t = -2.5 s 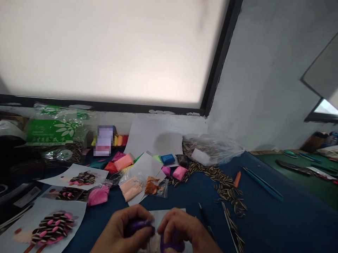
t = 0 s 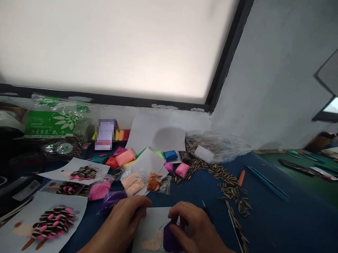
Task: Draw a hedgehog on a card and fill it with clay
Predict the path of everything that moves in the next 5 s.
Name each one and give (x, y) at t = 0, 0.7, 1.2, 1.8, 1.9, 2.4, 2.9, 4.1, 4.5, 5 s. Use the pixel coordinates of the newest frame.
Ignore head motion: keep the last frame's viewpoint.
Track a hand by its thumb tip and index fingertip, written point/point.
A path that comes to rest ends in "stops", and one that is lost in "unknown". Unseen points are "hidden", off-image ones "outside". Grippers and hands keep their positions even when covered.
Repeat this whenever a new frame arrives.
piece of purple clay: (172, 223) (167, 228) (165, 227) stops
left hand: (144, 205)/(151, 205) (143, 218)/(151, 216) (142, 219)/(153, 214) (142, 219)/(153, 214) (142, 219)/(153, 214) (144, 218)/(156, 213) (144, 218)/(157, 213) stops
right hand: (175, 228)/(170, 226) (172, 221)/(166, 228) (171, 217)/(167, 228) (171, 222)/(165, 228) (171, 222)/(165, 227) (171, 223)/(167, 228) (171, 223)/(164, 229) (166, 219)/(163, 227) (176, 222)/(167, 225) (176, 223)/(166, 224)

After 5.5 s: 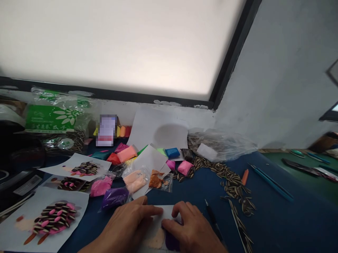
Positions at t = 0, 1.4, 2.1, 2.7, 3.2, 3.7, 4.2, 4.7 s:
left hand: (144, 216)/(159, 212) (145, 215)/(159, 212) (145, 214)/(159, 213) (145, 219)/(162, 212) (146, 224)/(165, 218) (145, 222)/(164, 220) (143, 217)/(162, 205) (144, 217)/(162, 209)
right hand: (174, 222)/(165, 225) (174, 220)/(170, 223) (173, 223)/(167, 221) (178, 223)/(175, 226) (179, 221)/(173, 222) (174, 224)/(169, 224) (169, 223)/(162, 225) (174, 229)/(165, 226)

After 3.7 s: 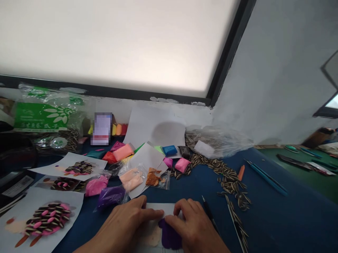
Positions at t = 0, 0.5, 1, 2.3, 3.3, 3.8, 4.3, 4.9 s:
left hand: (142, 219)/(162, 216) (141, 214)/(160, 202) (142, 214)/(159, 206) (143, 214)/(161, 212) (146, 215)/(159, 215) (147, 213)/(157, 191) (168, 241)/(172, 210) (190, 249)/outside
right hand: (171, 220)/(166, 220) (166, 219)/(160, 221) (171, 225)/(162, 223) (173, 218)/(168, 218) (175, 226)/(166, 230) (182, 218)/(169, 216) (170, 243)/(167, 243) outside

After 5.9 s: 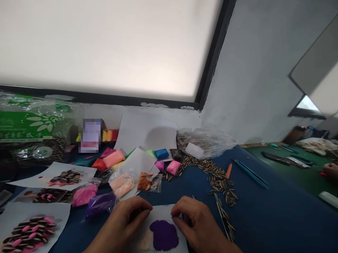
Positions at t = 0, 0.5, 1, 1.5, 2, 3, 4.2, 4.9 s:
left hand: (150, 210)/(152, 214) (148, 211)/(155, 218) (149, 211)/(156, 218) (150, 211)/(159, 218) (150, 212)/(160, 220) (146, 213)/(160, 214) (146, 216)/(160, 216) (144, 218)/(160, 214)
right hand: (177, 220)/(173, 223) (175, 220)/(171, 225) (175, 221)/(174, 228) (175, 214)/(175, 223) (172, 224)/(171, 226) (169, 228)/(174, 229) (173, 225)/(178, 231) (166, 223)/(170, 227)

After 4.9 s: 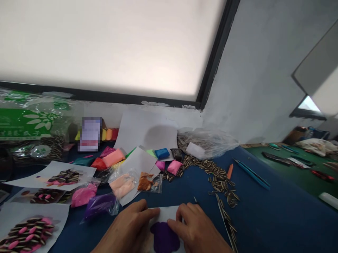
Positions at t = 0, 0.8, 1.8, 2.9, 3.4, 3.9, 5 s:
left hand: (144, 219)/(161, 216) (144, 215)/(154, 213) (145, 216)/(155, 216) (146, 213)/(156, 213) (145, 215)/(154, 214) (147, 214)/(155, 221) (144, 216)/(155, 211)
right hand: (167, 225)/(171, 229) (159, 230)/(158, 224) (156, 223)/(154, 229) (166, 221)/(165, 221) (158, 220)/(159, 219) (159, 225)/(159, 220) (157, 231)/(157, 225)

